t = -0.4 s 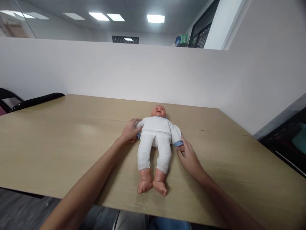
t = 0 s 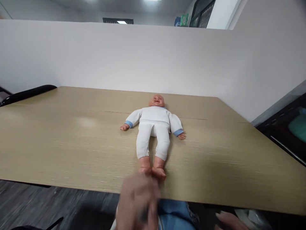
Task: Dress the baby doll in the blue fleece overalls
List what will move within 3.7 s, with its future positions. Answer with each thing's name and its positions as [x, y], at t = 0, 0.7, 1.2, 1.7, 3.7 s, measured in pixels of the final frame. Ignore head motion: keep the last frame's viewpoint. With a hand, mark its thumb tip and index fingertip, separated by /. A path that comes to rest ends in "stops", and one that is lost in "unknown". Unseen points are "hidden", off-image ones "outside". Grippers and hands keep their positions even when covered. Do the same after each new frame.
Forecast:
blue fleece overalls: [173, 216] outside hidden [160, 138] [156, 111]

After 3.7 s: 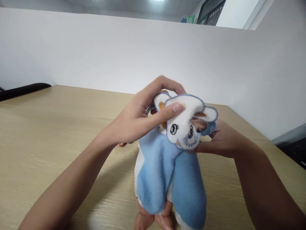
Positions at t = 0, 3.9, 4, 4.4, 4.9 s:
blue fleece overalls: [172, 157] [188, 152] [187, 158] [174, 194] [164, 196]
left hand: [182, 108]/[182, 98] [188, 140]/[173, 144] [184, 145]/[176, 144] [166, 198]/[168, 174] [150, 187]/[151, 166]

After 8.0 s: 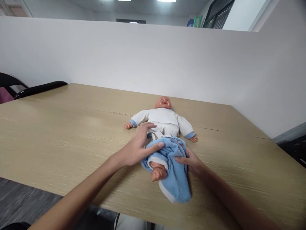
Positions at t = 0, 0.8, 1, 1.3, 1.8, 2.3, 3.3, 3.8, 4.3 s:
left hand: [162, 143]/[159, 128] [179, 154]/[176, 142] [180, 155]/[181, 141] [177, 157]/[174, 150] [174, 160]/[169, 158] [164, 166]/[170, 160] [157, 169]/[166, 166] [162, 165]/[172, 162] [169, 166]/[175, 163]
right hand: [175, 157]/[170, 142] [186, 150]/[180, 139] [186, 152]/[179, 141] [185, 160]/[179, 157] [187, 147]/[182, 148] [191, 159]/[186, 163] [198, 180]/[169, 162] [179, 159]/[174, 148] [175, 167]/[175, 156]

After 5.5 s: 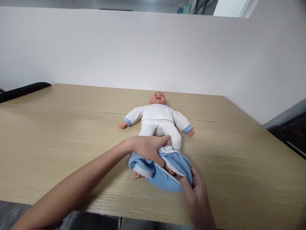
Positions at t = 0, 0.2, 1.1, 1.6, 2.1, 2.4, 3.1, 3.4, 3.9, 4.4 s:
blue fleece overalls: [163, 169] [163, 163] [159, 155] [156, 154] [157, 152] [159, 153] [157, 152] [156, 153] [155, 151] [155, 150]
left hand: [163, 169]/[168, 150] [165, 166]/[169, 142] [153, 164]/[159, 148] [143, 151]/[144, 146] [143, 141]/[144, 139] [143, 149]/[145, 141] [141, 131]/[141, 133] [141, 144]/[145, 140] [138, 132]/[144, 128] [140, 134]/[143, 132]
right hand: [178, 172]/[177, 161] [175, 165]/[178, 155] [172, 161]/[175, 150] [174, 138]/[173, 141] [173, 135]/[167, 137] [172, 137]/[169, 139] [172, 139]/[170, 139] [173, 140]/[171, 141] [172, 140]/[170, 141] [175, 139]/[173, 142]

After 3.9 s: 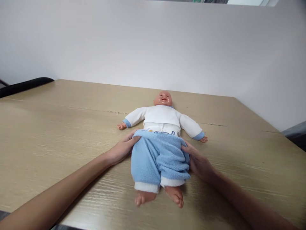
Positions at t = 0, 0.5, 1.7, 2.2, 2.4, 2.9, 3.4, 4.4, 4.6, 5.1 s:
baby doll in a white top: [162, 127] [162, 127] [162, 127] [162, 127] [162, 127] [162, 127] [162, 127] [160, 133] stops
blue fleece overalls: [160, 158] [160, 156] [162, 146] [160, 147] [161, 148] [159, 149] stops
left hand: [142, 134]/[148, 130] [143, 138]/[147, 135] [152, 115]/[151, 118] [145, 121]/[143, 125] unknown
right hand: [180, 146]/[178, 147] [184, 145]/[181, 148] [179, 129]/[184, 131] [181, 132]/[181, 136] [184, 127]/[178, 131] [178, 131]/[176, 130] [184, 127]/[179, 130] [178, 130]/[176, 131] [178, 130]/[179, 133] [176, 131]/[174, 132]

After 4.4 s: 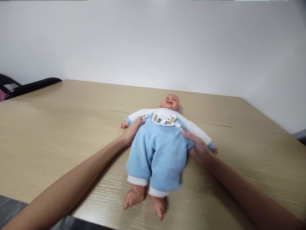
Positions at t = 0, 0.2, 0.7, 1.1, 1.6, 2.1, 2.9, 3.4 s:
left hand: [146, 120]/[145, 123] [147, 121]/[147, 124] [149, 122]/[146, 127] [146, 119]/[149, 118] [146, 124]/[146, 127] unknown
right hand: [180, 131]/[178, 131] [180, 131]/[181, 134] [178, 131]/[177, 133] [185, 126]/[178, 125] [186, 145]/[178, 135] [186, 140]/[178, 131] [184, 135]/[183, 135] [184, 133]/[182, 135]

